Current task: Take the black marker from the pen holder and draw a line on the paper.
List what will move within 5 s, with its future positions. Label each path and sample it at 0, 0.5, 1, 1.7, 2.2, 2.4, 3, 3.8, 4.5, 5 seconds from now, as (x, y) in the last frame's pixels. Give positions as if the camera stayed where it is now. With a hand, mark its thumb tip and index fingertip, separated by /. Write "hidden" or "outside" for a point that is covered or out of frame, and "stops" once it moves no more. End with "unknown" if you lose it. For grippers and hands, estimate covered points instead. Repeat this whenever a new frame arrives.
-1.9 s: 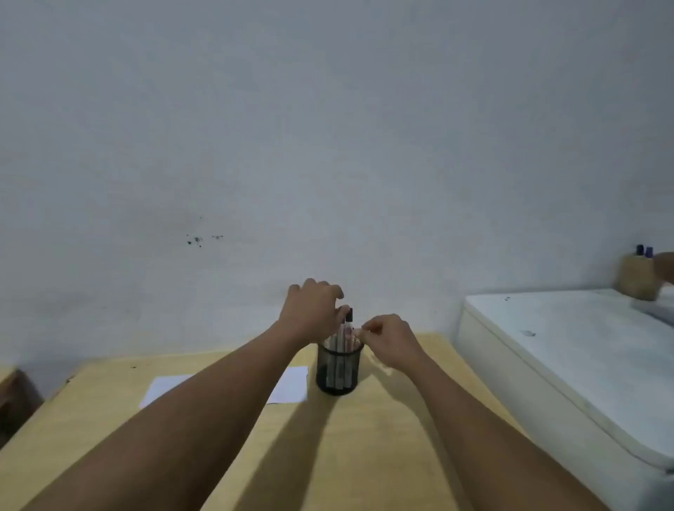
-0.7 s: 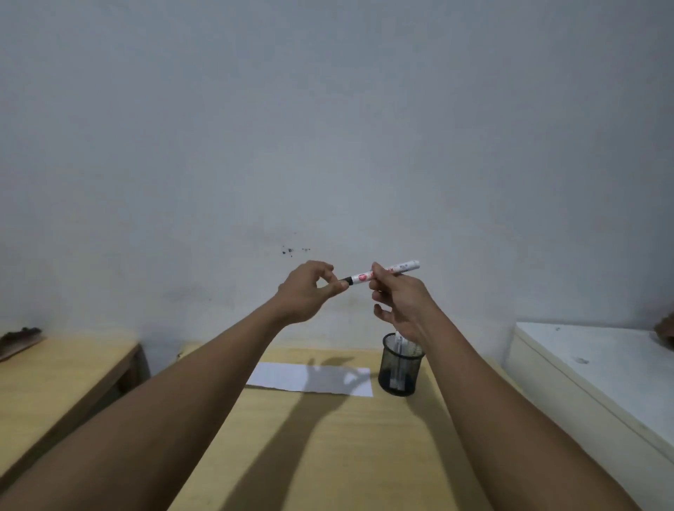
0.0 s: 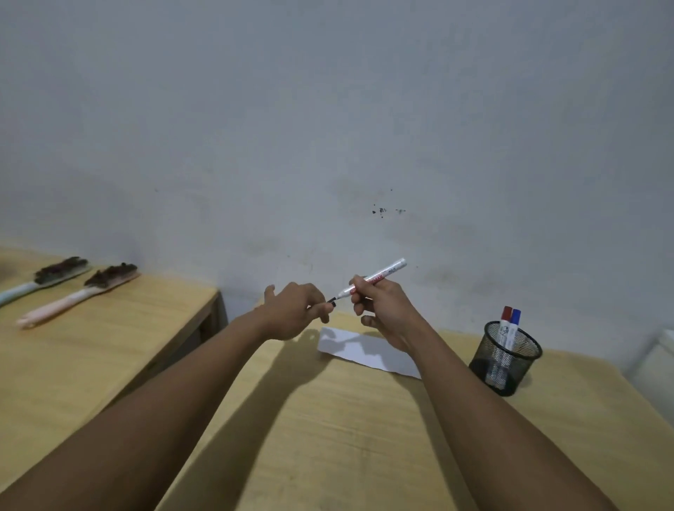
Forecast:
black marker: (371, 279) (353, 311) (354, 314) (352, 313) (352, 313) (352, 313) (353, 314) (404, 291) (577, 290) (661, 319)
black marker cap: (331, 303) (320, 351) (321, 345) (320, 346) (318, 356) (317, 357) (317, 356) (316, 356) (480, 302) (599, 307)
left hand: (331, 302)/(325, 321) (325, 350)/(326, 350) (323, 344)/(322, 343) (321, 345)/(320, 347) (318, 357)/(321, 357) (318, 358)/(322, 357) (319, 358)/(322, 353) (319, 355)/(321, 356) (489, 307)/(489, 294) (611, 309)/(595, 300)
right hand: (353, 279)/(348, 289) (330, 315)/(336, 321) (331, 316)/(331, 325) (330, 316)/(330, 325) (330, 315)/(331, 328) (330, 315)/(330, 328) (330, 317)/(330, 329) (383, 280)/(378, 288) (523, 278)/(505, 295) (625, 303)/(670, 303)

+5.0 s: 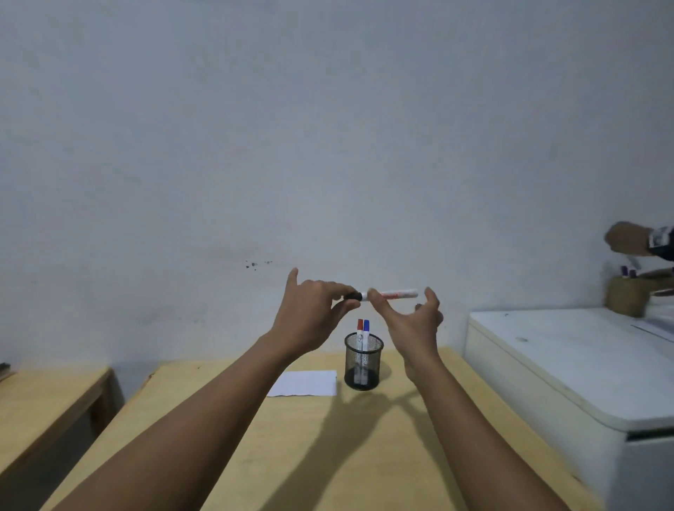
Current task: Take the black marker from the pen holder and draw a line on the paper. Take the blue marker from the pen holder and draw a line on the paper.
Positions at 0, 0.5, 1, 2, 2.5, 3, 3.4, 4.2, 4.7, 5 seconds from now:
black marker: (383, 295) (385, 297) (374, 333) (366, 350) stops
blue marker: (365, 352) (365, 352) (366, 349) (358, 261) (325, 271) (288, 302) (258, 340) (248, 353) stops
black marker cap: (354, 296) (389, 277) (375, 313) (367, 324) stops
blue marker cap: (366, 326) (366, 326) (367, 325) (324, 258) (288, 280) (235, 329) (217, 380) (217, 397) stops
left hand: (357, 295)/(357, 293) (372, 286)/(366, 278) (364, 313)/(366, 318) (317, 254)/(316, 267) (287, 282)/(286, 283) (236, 329)/(232, 325) (219, 376)/(220, 375) (217, 391)/(220, 386) (212, 396)/(221, 386) (212, 396)/(221, 386)
right hand: (371, 291)/(411, 288) (385, 292)/(385, 287) (372, 327)/(372, 306) (367, 255)/(365, 262) (305, 263)/(300, 279) (270, 300)/(267, 312) (237, 345)/(238, 351) (228, 361)/(229, 371) stops

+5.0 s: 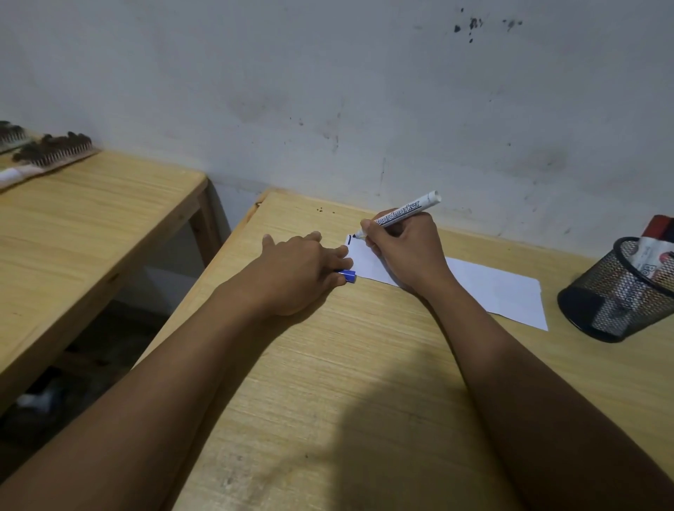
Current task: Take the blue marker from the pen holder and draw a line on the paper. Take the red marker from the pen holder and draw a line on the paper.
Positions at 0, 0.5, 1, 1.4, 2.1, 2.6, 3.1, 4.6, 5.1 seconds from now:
blue marker: (398, 215) (398, 216) (408, 212) (508, 187) hidden hidden outside (646, 279) (646, 279)
red marker: (630, 273) (630, 273) (630, 273) (630, 273) (630, 273) (630, 273) (630, 273) outside hidden
blue marker cap: (348, 276) (348, 276) (347, 275) (358, 259) hidden hidden outside (672, 228) (672, 228)
red marker cap: (657, 227) (657, 227) (657, 227) (657, 227) (657, 227) (657, 227) hidden outside outside
left hand: (345, 272)/(354, 255) (344, 270)/(353, 256) (343, 269)/(352, 255) (366, 263)/(370, 252) unknown
right hand: (364, 219)/(365, 228) (364, 224)/(364, 234) (374, 217)/(372, 228) (462, 186)/(456, 201) unknown

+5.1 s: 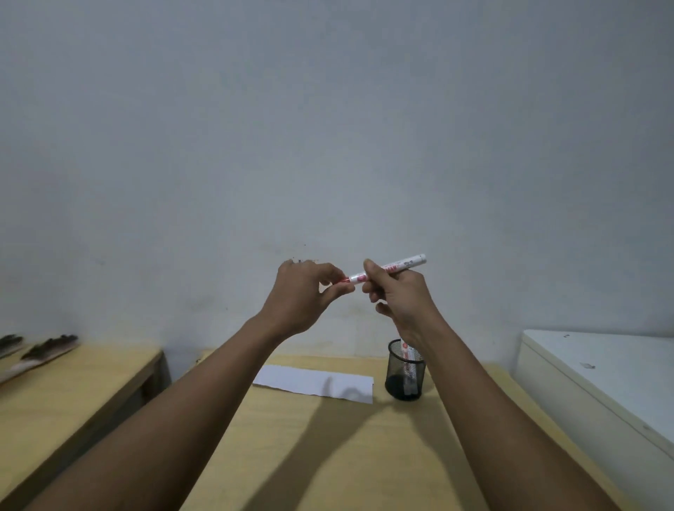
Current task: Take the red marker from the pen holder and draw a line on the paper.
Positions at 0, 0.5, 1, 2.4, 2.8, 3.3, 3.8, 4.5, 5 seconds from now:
red marker: (384, 270) (324, 300) (290, 343) (285, 352) (285, 352) (286, 353) (294, 346) (360, 311) (415, 286)
red marker cap: (344, 280) (275, 320) (255, 375) (252, 389) (252, 390) (251, 390) (251, 389) (305, 331) (368, 301)
left hand: (352, 284)/(345, 282) (277, 313)/(275, 337) (260, 374)/(257, 377) (254, 388)/(258, 380) (254, 388)/(258, 380) (254, 388)/(258, 380) (255, 386)/(257, 380) (310, 335)/(311, 330) (378, 305)/(376, 293)
right hand: (366, 262)/(362, 278) (312, 293)/(307, 307) (271, 347)/(274, 348) (266, 354)/(267, 364) (265, 354)/(267, 366) (265, 358)/(267, 366) (275, 344)/(276, 349) (336, 306)/(335, 320) (381, 278)/(380, 300)

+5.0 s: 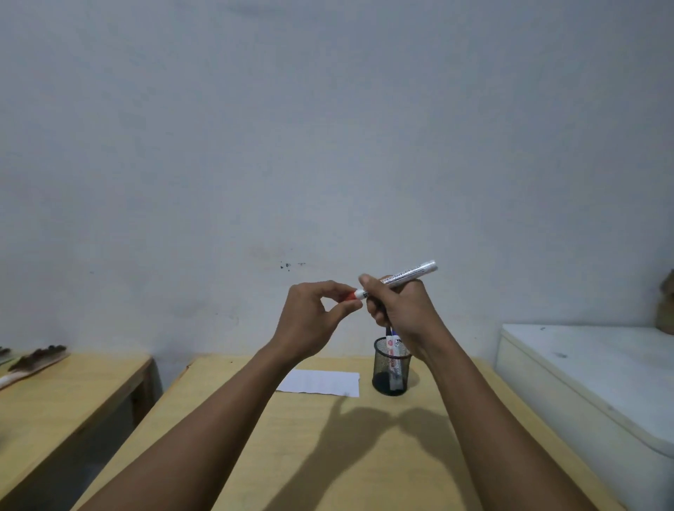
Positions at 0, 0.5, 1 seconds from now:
red marker: (393, 281) (388, 288) (398, 312)
red marker cap: (350, 297) (361, 280) (391, 284)
left hand: (359, 300)/(358, 289) (376, 282)/(368, 278) (400, 286)/(394, 287)
right hand: (361, 275)/(361, 296) (382, 264)/(405, 279) (395, 308)/(395, 304)

